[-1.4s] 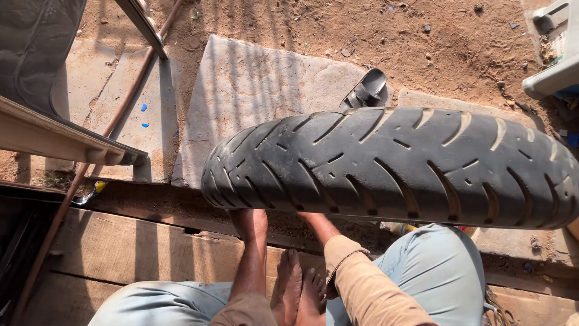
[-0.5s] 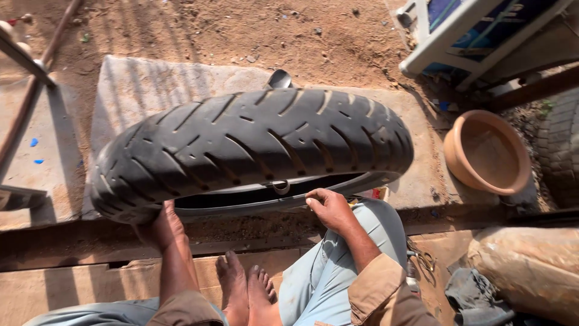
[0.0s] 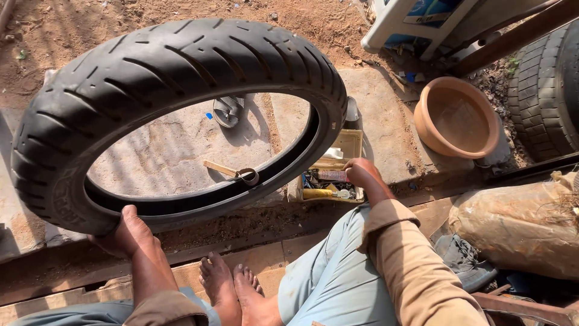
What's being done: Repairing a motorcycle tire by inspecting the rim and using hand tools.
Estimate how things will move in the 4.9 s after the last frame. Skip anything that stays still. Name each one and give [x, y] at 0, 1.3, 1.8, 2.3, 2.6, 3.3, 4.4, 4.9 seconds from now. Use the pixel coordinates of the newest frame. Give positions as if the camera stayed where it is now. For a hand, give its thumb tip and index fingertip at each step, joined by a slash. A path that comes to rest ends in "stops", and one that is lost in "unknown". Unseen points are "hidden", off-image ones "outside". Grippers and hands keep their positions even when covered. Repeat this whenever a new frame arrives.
black motorcycle tire: [176, 77] [165, 68] [164, 65] [162, 57] [157, 53] [145, 57] [212, 82] [218, 94]
yellow-handled tool: [318, 193] [318, 193] [318, 193] [321, 177] [311, 173] [310, 170] hidden hidden
left hand: [133, 204]/[92, 218] [223, 254]/[199, 245] [240, 266]/[221, 255] [240, 267]/[220, 255] [221, 279]/[197, 271] [145, 244]/[109, 250] [147, 198]/[100, 218] [147, 195]/[129, 216]
right hand: [350, 172]/[343, 169] [351, 167]/[346, 168] [330, 194]/[331, 183] [334, 175]/[330, 173] [314, 188]/[310, 184] [314, 192]/[310, 184] [290, 164]/[278, 165] [299, 137]/[280, 138]

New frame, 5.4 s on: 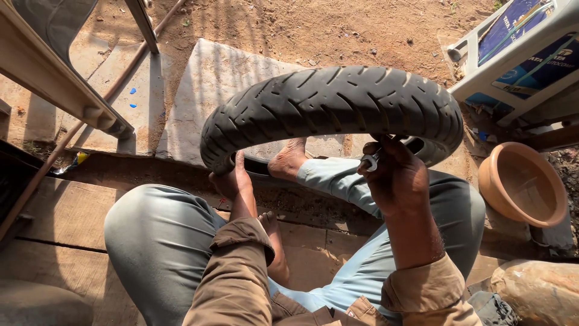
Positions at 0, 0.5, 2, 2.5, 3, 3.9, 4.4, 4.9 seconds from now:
black motorcycle tire: [330, 107] [331, 110] [341, 77] [331, 58] [320, 49] [339, 91] [340, 91] [341, 75]
steel open-ended wrench: [372, 159] [365, 146] [256, 157] [255, 157] [260, 160] [255, 160] [254, 157] [257, 162]
left hand: [244, 149]/[221, 170] [239, 158]/[218, 170] [248, 168]/[229, 162] [250, 164]/[231, 160] [243, 165]/[225, 164] [246, 167]/[225, 166] [249, 148]/[224, 166] [246, 167]/[228, 165]
right hand: [393, 139]/[382, 133] [370, 144]/[357, 137] [249, 153]/[249, 163] [249, 152]/[249, 161] [251, 159]/[251, 162] [249, 161]/[251, 169] [247, 158]/[247, 169] [249, 154]/[248, 164]

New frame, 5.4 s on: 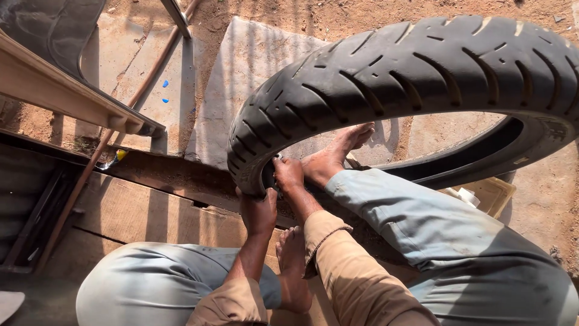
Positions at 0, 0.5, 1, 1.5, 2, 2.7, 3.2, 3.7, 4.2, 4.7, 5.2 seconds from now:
black motorcycle tire: [398, 77] [389, 50] [359, 21] [383, 35] [341, 1] [393, 50] [380, 63] [377, 53] [372, 69] [374, 82] [367, 79]
wooden-handled metal loop scraper: [355, 164] [355, 164] [355, 164] [355, 164] [355, 164] [355, 164] [344, 160] [343, 150] [348, 189] [346, 186] [324, 178]
left hand: [273, 189]/[252, 180] [271, 194]/[251, 187] [272, 191]/[251, 188] [273, 192]/[253, 188] [276, 185]/[255, 182] [282, 142]/[206, 109] [303, 77]/[265, 53] [299, 74]/[267, 56] [301, 89]/[269, 65] [315, 95]/[275, 64] [318, 97]/[277, 64]
right hand: [274, 156]/[273, 170] [270, 159]/[273, 170] [263, 166]/[267, 177] [271, 164]/[276, 170] [355, 70]/[333, 56] [442, 78]/[394, 60] [352, 150]/[349, 142] [346, 149]/[340, 146] [342, 183]/[346, 178] [337, 188]/[337, 186] [315, 184]/[317, 167]

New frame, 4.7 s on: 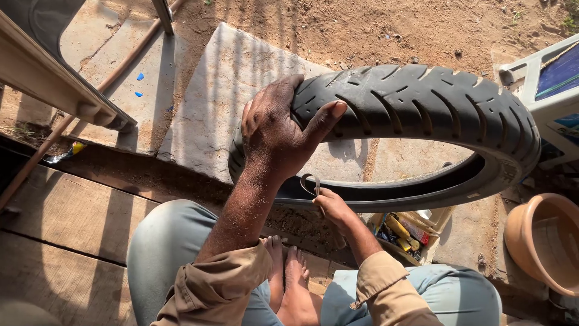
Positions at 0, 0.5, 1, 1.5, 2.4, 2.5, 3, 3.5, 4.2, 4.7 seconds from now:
black motorcycle tire: [394, 107] [388, 104] [385, 104] [376, 113] [376, 132] [371, 129] [353, 148] [364, 145] stops
wooden-handled metal loop scraper: [319, 200] [301, 191] [327, 193] [323, 202] [288, 190] [285, 186] hidden hidden hidden hidden
left hand: [343, 111]/[300, 77] [345, 113]/[302, 78] [337, 115]/[295, 80] [317, 115]/[280, 79] [277, 118]/[262, 83] [266, 111]/[256, 90] [262, 103]/[249, 90] [284, 119]/[259, 88] [274, 125]/[254, 87] [287, 130]/[262, 88]
right hand: [312, 201]/[311, 200] [293, 196]/[295, 180] [302, 194]/[300, 188] [291, 193]/[291, 180] [284, 195]/[289, 184] [282, 195]/[287, 184] [254, 192]/[259, 187] [258, 191]/[263, 187] [273, 197]/[278, 194] [274, 198]/[279, 197]

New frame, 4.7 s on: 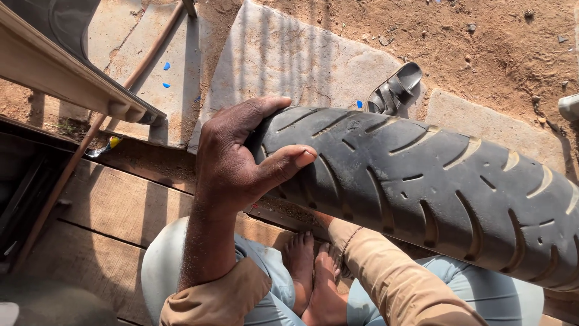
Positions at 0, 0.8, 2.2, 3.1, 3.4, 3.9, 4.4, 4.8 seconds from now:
black motorcycle tire: [416, 181] [414, 183] [422, 117] [418, 160] [413, 152] [382, 122] [390, 124] [387, 128]
wooden-handled metal loop scraper: hidden hidden [297, 186] [287, 190] [293, 191] [280, 190] [285, 186] [283, 184]
left hand: [315, 158]/[284, 102] [305, 163]/[273, 104] [293, 76]/[286, 72] [272, 129]/[255, 101] [288, 191]/[221, 120] [225, 169]/[198, 155] [230, 172]/[201, 154] [232, 176]/[203, 154]
right hand: [303, 195]/[309, 193] [306, 199]/[312, 198] [286, 187]/[297, 186] [271, 190]/[283, 180] [271, 186]/[281, 175] [264, 188]/[277, 185] [267, 186]/[282, 183] [267, 184]/[283, 182]

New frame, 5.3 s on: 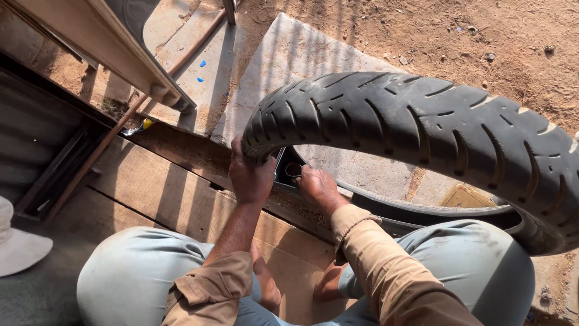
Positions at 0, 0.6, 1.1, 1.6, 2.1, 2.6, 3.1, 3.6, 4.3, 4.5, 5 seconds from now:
black motorcycle tire: [421, 122] [417, 126] [419, 133] [419, 134] [420, 131] [419, 131] [421, 130] [416, 128] [424, 141] [422, 146] [422, 136]
left hand: [269, 155]/[247, 133] [271, 155]/[247, 132] [273, 156]/[248, 131] [273, 155]/[248, 131] [274, 155]/[249, 131] [274, 155]/[248, 130] [273, 154]/[249, 130] [277, 151]/[249, 133] [272, 164]/[253, 151] [273, 166]/[252, 150] [274, 166]/[258, 151]
right hand: [296, 178]/[307, 177] [297, 177]/[306, 178] [308, 173]/[311, 172] [309, 173]/[311, 173] [309, 173]/[312, 173] [302, 175]/[309, 178] [298, 177]/[308, 176] [302, 176]/[313, 174] [302, 175]/[311, 175] stops

